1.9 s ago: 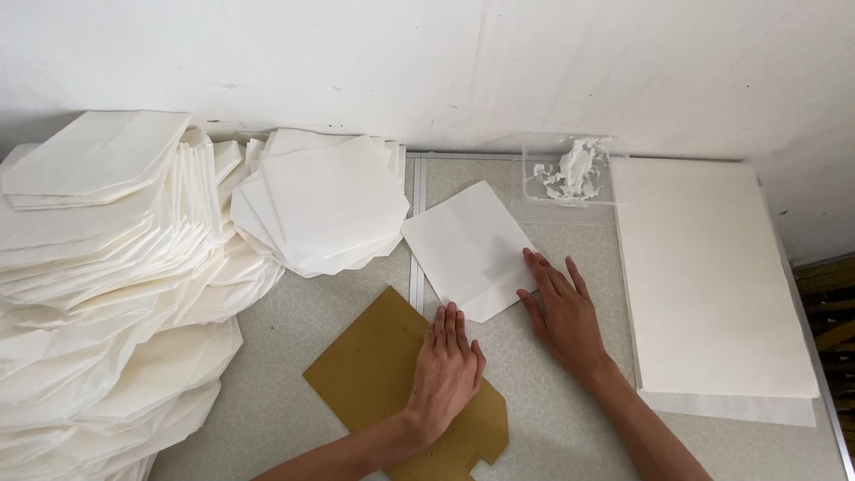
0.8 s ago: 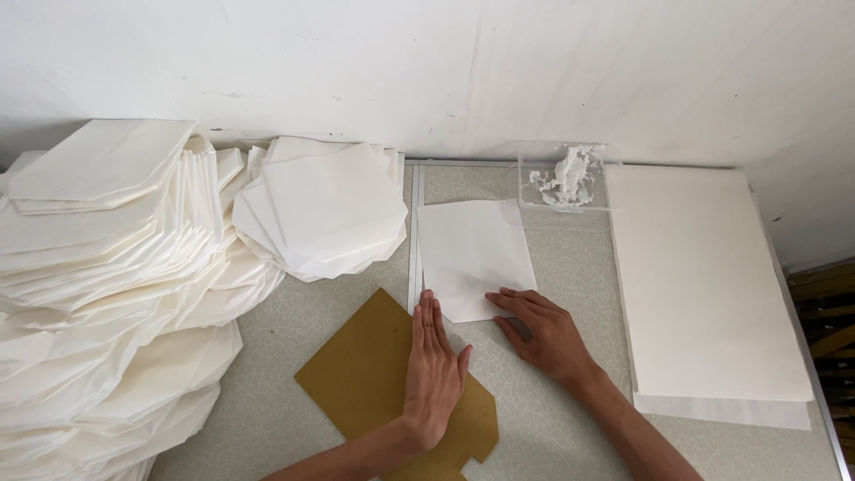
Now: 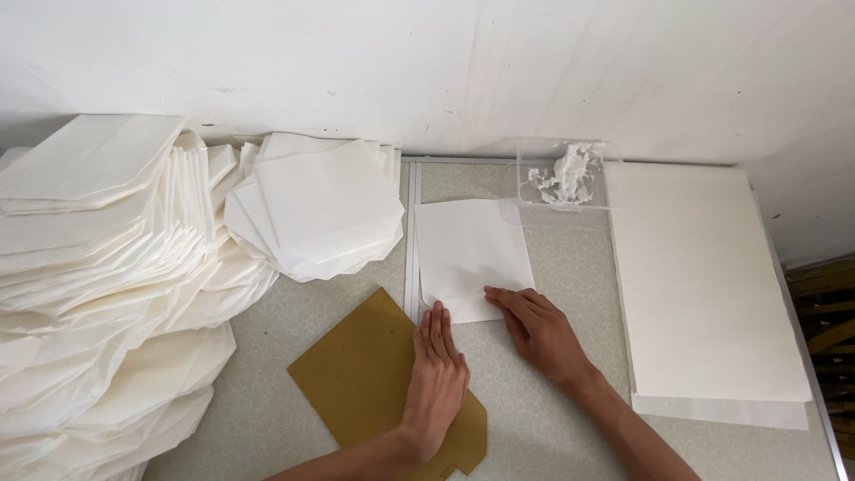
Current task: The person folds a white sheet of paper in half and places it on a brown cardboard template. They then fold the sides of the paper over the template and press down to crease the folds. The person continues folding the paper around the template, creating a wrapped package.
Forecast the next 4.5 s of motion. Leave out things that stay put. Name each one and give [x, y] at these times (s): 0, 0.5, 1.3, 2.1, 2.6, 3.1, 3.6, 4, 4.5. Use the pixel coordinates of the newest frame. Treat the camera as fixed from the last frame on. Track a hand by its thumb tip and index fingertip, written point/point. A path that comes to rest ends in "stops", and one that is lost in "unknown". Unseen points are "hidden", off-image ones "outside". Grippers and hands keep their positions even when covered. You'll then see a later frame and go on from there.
left hand: [462, 355]/[446, 313] [483, 342]/[477, 292] [483, 343]/[464, 288] [476, 325]/[479, 305] [472, 318]/[463, 311] [461, 323]/[461, 310] [463, 321]/[460, 309] [469, 323]/[458, 308] [469, 328]/[459, 307]
right hand: [500, 313]/[488, 290] [487, 332]/[482, 292] [485, 349]/[472, 304] [496, 319]/[525, 257] [485, 319]/[511, 255] [483, 327]/[504, 260] [491, 331]/[506, 258] [506, 329]/[503, 262] [508, 330]/[501, 265]

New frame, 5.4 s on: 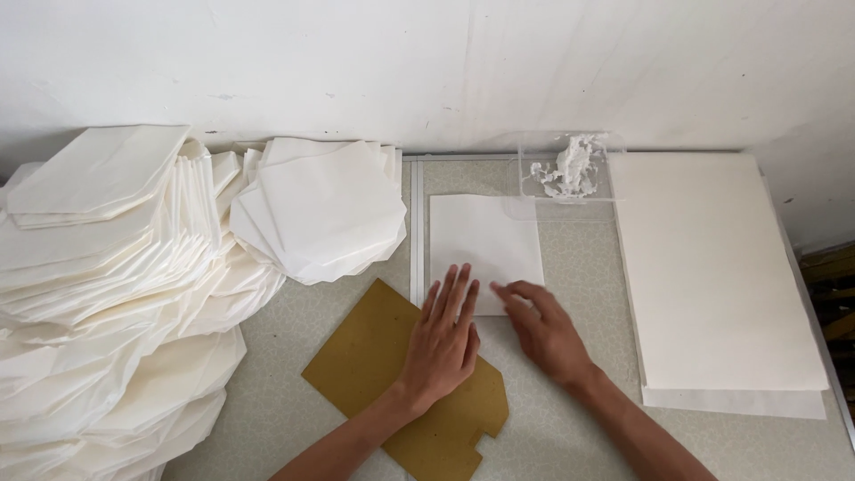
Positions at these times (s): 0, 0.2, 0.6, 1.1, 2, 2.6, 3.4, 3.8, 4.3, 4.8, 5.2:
folded white paper bag: [485, 255] [485, 255] [488, 256] [494, 260] [525, 252] [614, 249] [589, 247] [616, 230] [540, 270] [498, 274] [479, 305]
brown cardboard template: [405, 382] [405, 382] [405, 382] [405, 382] [405, 382] [450, 339] [498, 317] [499, 305] [486, 353] [467, 312] [465, 316]
left hand: [474, 322]/[479, 279] [485, 330]/[487, 285] [468, 321]/[443, 281] [461, 321]/[437, 283] [492, 456]/[494, 388] [418, 209]/[455, 194] [366, 272]/[374, 240] [371, 346]/[360, 309] [402, 349]/[408, 317] [426, 357]/[420, 348] [427, 353]/[422, 336]
right hand: [509, 311]/[497, 285] [494, 321]/[487, 285] [491, 317]/[490, 285] [487, 318]/[482, 287] [567, 294]/[586, 272] [702, 288]/[748, 263] [664, 281]/[681, 254] [609, 299]/[639, 255] [555, 303]/[565, 264] [516, 335]/[506, 327] [482, 353]/[480, 315]

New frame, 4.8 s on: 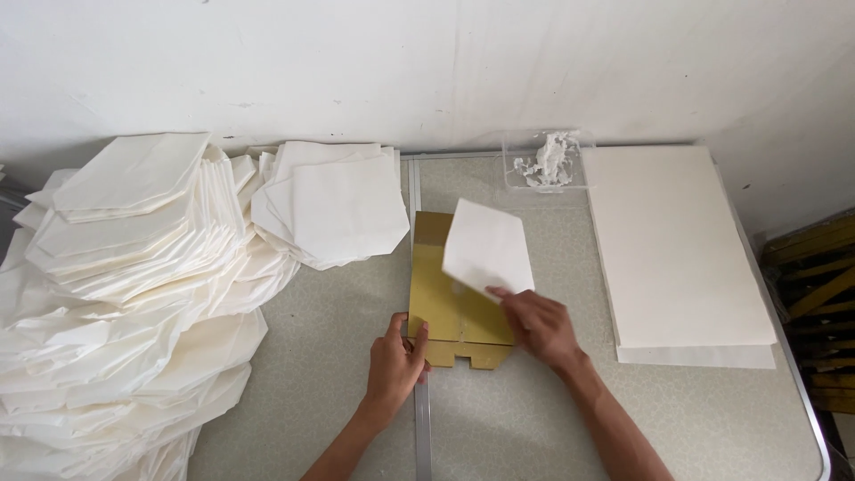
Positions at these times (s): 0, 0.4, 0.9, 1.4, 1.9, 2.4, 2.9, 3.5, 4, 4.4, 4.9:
folded white paper bag: [488, 251] [472, 278] [474, 272] [472, 269] [465, 276] stops
left hand: [428, 327]/[422, 322] [428, 321]/[424, 307] [447, 318]/[451, 299] [456, 333]/[444, 299] [447, 320]/[441, 313] [452, 329]/[448, 288] [455, 332]/[438, 277] [452, 335]/[436, 275] [454, 332]/[437, 276] [439, 325]/[433, 271] [443, 329]/[441, 282]
right hand: [506, 304]/[496, 295] [476, 319]/[473, 285] [465, 323]/[452, 298] [476, 315]/[473, 285] [471, 312]/[473, 274] [449, 320]/[474, 243] [427, 322]/[440, 233] [422, 320]/[435, 241] [435, 316]/[452, 245] [427, 315]/[443, 249] [426, 318]/[442, 247]

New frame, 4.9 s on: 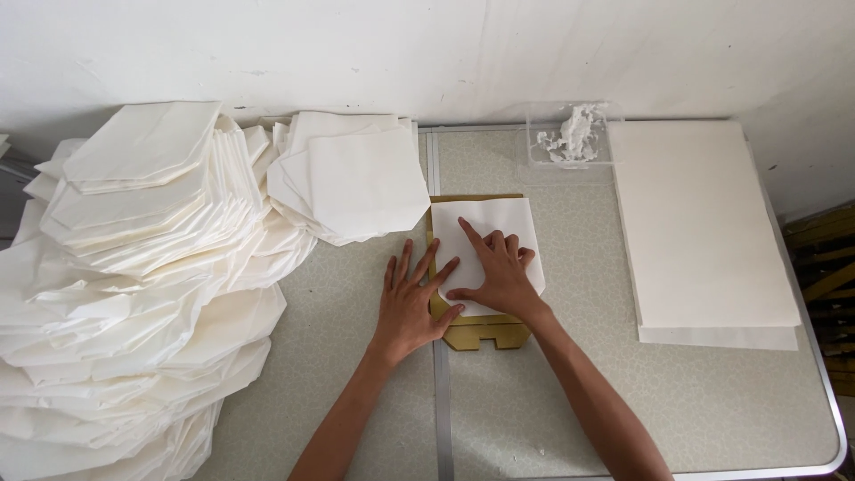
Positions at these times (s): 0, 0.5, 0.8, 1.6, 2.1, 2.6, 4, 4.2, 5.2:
folded white paper bag: [486, 257] [485, 256] [485, 256] [484, 256] [479, 254] [460, 256] [465, 256] stops
left hand: [463, 308]/[460, 260] [472, 318]/[459, 259] [471, 319]/[458, 258] [466, 319]/[457, 259] [461, 309]/[468, 266] [493, 323]/[474, 268] [473, 298]/[480, 269] [471, 299]/[478, 269] [477, 309]/[465, 264]
right hand: [444, 296]/[461, 225] [446, 300]/[458, 227] [449, 307]/[457, 231] [439, 301]/[457, 225] [516, 284]/[516, 242] [504, 280]/[506, 242] [477, 302]/[499, 240] [493, 311]/[511, 240] [477, 297]/[480, 248]

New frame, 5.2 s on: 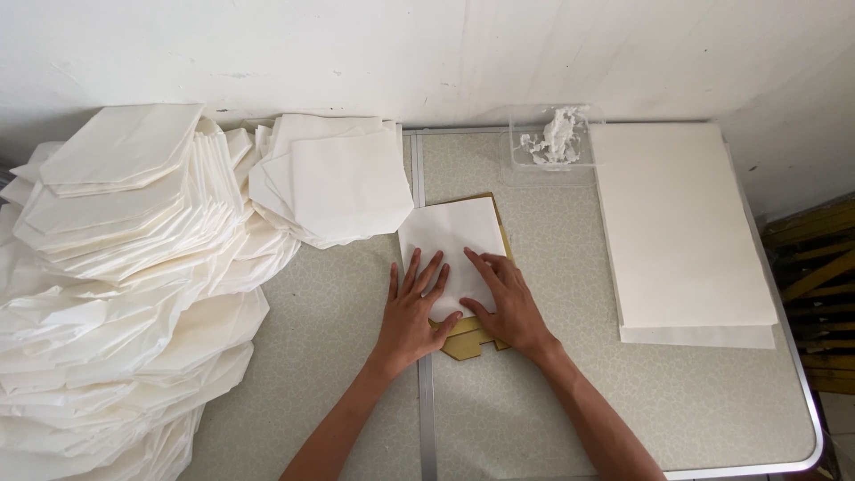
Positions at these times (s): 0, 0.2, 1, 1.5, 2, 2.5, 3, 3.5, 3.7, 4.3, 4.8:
left hand: [461, 313]/[450, 268] [459, 313]/[449, 268] [461, 308]/[450, 268] [450, 317]/[448, 268] [454, 301]/[455, 272] [453, 295]/[455, 272] [444, 293]/[457, 266] [430, 293]/[456, 266] [429, 293]/[457, 267] [432, 293]/[456, 267] [437, 296]/[456, 269]
right hand: [462, 300]/[464, 251] [466, 306]/[459, 256] [466, 311]/[468, 246] [477, 315]/[475, 244] [475, 300]/[484, 237] [469, 299]/[478, 242] [454, 296]/[469, 244] [445, 310]/[464, 245] [460, 306]/[471, 244] [446, 301]/[468, 243] [438, 308]/[465, 244]

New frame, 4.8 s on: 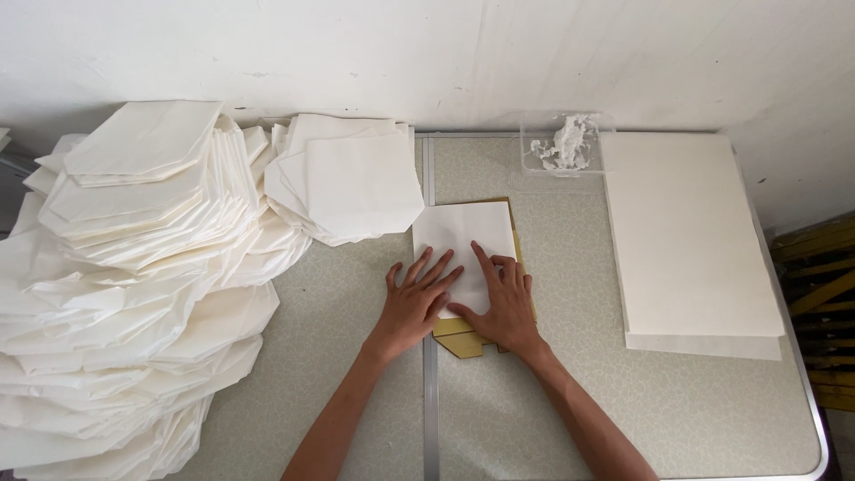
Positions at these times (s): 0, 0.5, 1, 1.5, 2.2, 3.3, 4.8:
left hand: [445, 295]/[464, 270] [441, 307]/[461, 281] [442, 306]/[462, 282] [442, 305]/[462, 282] [440, 307]/[461, 284] [466, 290]/[463, 283] [448, 317]/[459, 282]
right hand: [446, 307]/[474, 245] [443, 310]/[472, 245] [456, 308]/[474, 243] [464, 313]/[475, 247] [492, 319]/[483, 253] [473, 289]/[480, 251] [493, 319]/[485, 250]

